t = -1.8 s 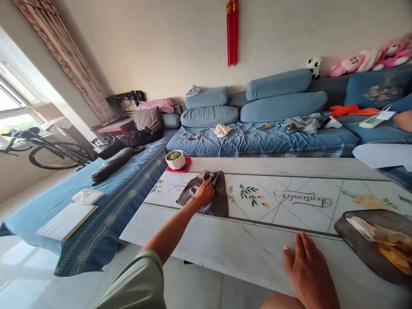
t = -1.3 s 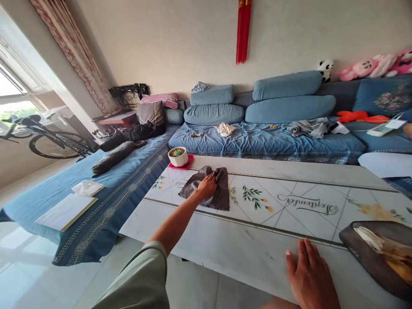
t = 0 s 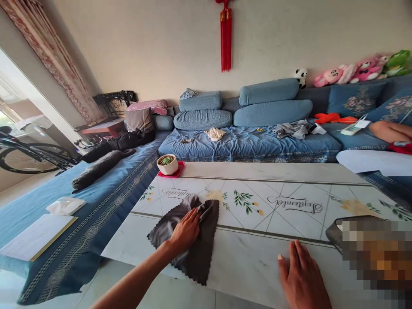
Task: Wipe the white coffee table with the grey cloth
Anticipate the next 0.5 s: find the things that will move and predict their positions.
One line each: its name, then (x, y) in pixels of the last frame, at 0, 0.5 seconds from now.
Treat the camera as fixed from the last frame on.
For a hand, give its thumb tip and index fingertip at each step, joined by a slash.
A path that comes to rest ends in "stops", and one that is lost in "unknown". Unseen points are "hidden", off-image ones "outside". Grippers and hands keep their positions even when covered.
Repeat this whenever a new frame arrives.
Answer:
grey cloth: (189, 237) (241, 248)
left hand: (198, 221)/(203, 208) (251, 245)/(253, 226)

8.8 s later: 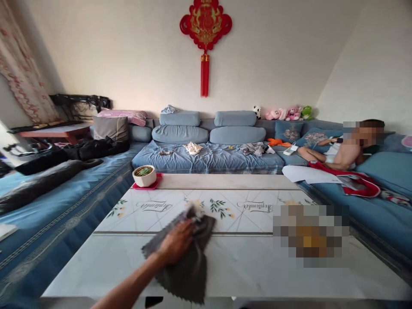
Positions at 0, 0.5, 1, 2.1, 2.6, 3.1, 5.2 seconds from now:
grey cloth: (182, 252) (224, 222) (164, 212) (175, 184) (174, 213) (189, 183) (203, 270)
left hand: (188, 237)/(194, 224) (233, 216)/(235, 208) (170, 203)/(168, 196) (178, 177)/(173, 173) (180, 205)/(182, 196) (196, 179)/(194, 174) (212, 273)/(226, 257)

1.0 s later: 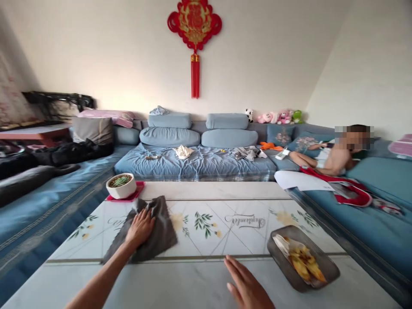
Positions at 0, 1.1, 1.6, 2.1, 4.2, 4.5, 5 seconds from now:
grey cloth: (144, 230) (162, 195) (156, 231) (177, 194) outside (203, 300) outside
left hand: (152, 219)/(151, 211) (164, 187)/(160, 183) (163, 222)/(167, 210) (184, 189)/(183, 183) outside/(210, 296) (219, 298)/(227, 274) outside

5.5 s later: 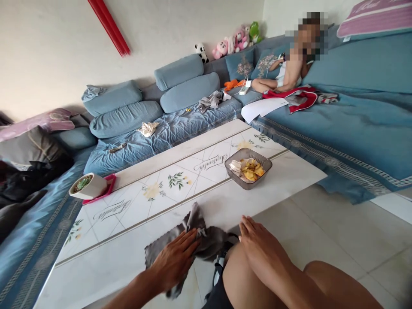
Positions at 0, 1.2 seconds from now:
grey cloth: (185, 247) (206, 227)
left hand: (193, 252)/(206, 236) (213, 230)/(223, 214)
right hand: (242, 234)/(237, 224) (259, 245)/(256, 254)

